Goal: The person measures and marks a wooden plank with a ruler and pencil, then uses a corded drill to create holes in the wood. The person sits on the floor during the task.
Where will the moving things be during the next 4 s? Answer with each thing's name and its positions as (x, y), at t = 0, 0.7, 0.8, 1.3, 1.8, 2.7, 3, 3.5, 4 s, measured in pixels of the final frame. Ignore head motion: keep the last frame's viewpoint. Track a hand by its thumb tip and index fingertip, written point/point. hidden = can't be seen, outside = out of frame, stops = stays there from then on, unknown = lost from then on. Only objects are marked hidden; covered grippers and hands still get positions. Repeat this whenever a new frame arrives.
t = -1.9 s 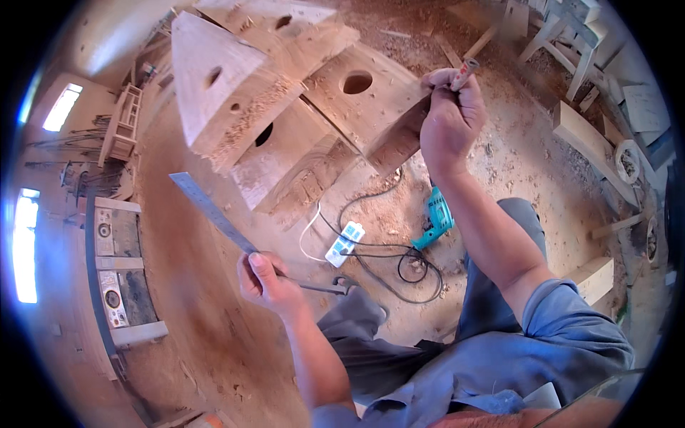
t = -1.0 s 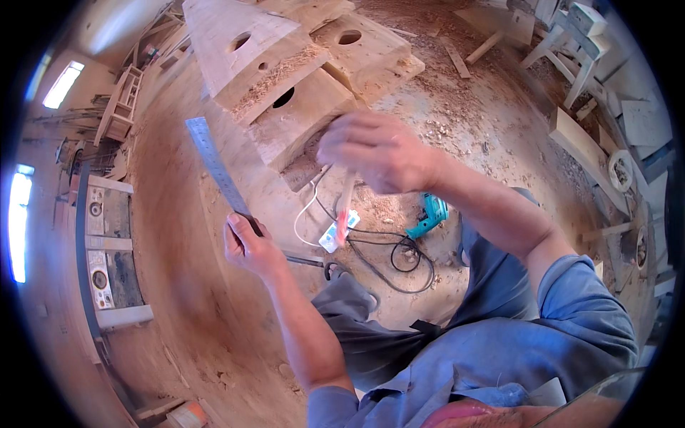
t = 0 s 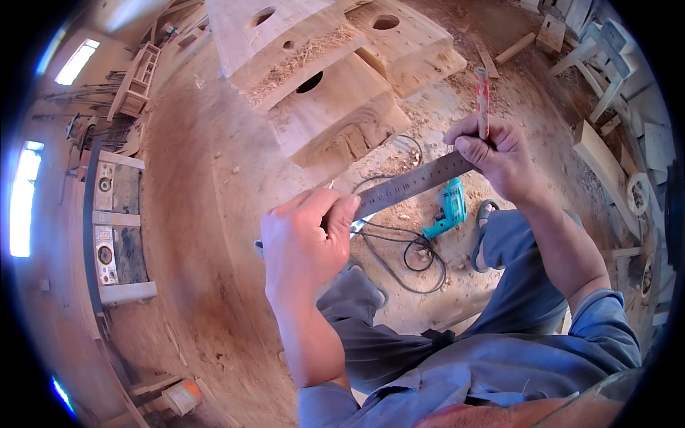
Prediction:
steel ruler with hinged handle: (385, 194) (416, 198) (417, 185) (368, 133) (363, 126) (366, 123) (365, 124) (372, 120) (364, 124)
red and white pencil: (483, 105) (508, 77) (520, 70) (486, 42) (469, 33) (472, 32) (473, 29) (503, 25) (424, 83)
left hand: (350, 198)/(339, 204) (333, 203)/(321, 182) (330, 208)/(315, 188) (301, 193)/(283, 172) (299, 191)/(284, 168) (298, 190)/(288, 173) stops
right hand: (459, 133)/(451, 136) (478, 118)/(469, 117) (487, 102)/(477, 102) (453, 66)/(444, 68) (436, 53)/(428, 55) (436, 51)/(431, 53) (436, 50)/(431, 53) (472, 39)/(464, 43) (436, 123)/(419, 102)

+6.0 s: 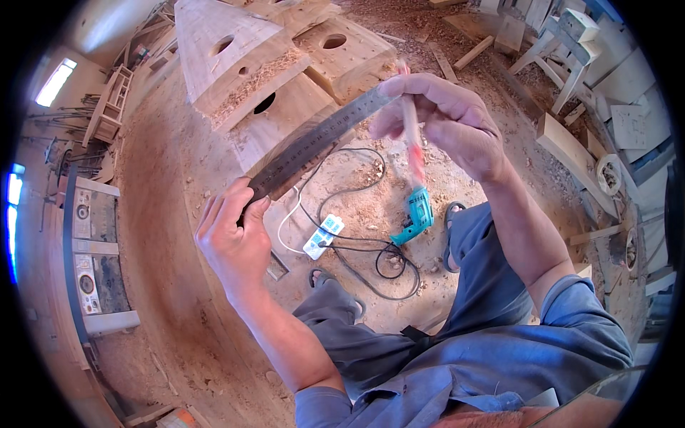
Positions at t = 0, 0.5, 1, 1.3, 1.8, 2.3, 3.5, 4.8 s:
steel ruler with hinged handle: (316, 140) (312, 146) (306, 152) (303, 154) (304, 153) (303, 152) (320, 134) (319, 135)
red and white pencil: (411, 126) (388, 96) (365, 119) (363, 121) (359, 124) (358, 127) (424, 88) (420, 95)
right hand: (415, 126)/(387, 79) (340, 117)/(335, 112) (318, 136)/(323, 134) (320, 136)/(322, 134) (318, 140)/(319, 136) (321, 140)/(318, 136) (391, 96)/(389, 63) (389, 104)/(386, 72)

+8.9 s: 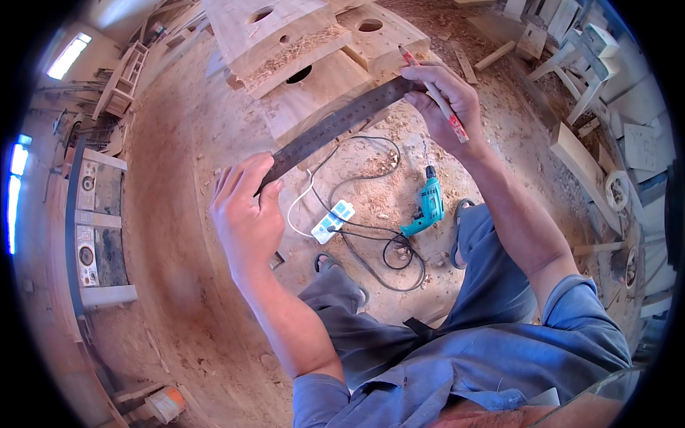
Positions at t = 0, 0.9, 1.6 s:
red and white pencil: (435, 94) (422, 99) (420, 99)
left hand: (274, 185)/(268, 162) (277, 179)/(277, 152) (275, 181)/(270, 145)
right hand: (410, 94)/(405, 72) (401, 100)/(393, 79) (400, 100)/(390, 79)

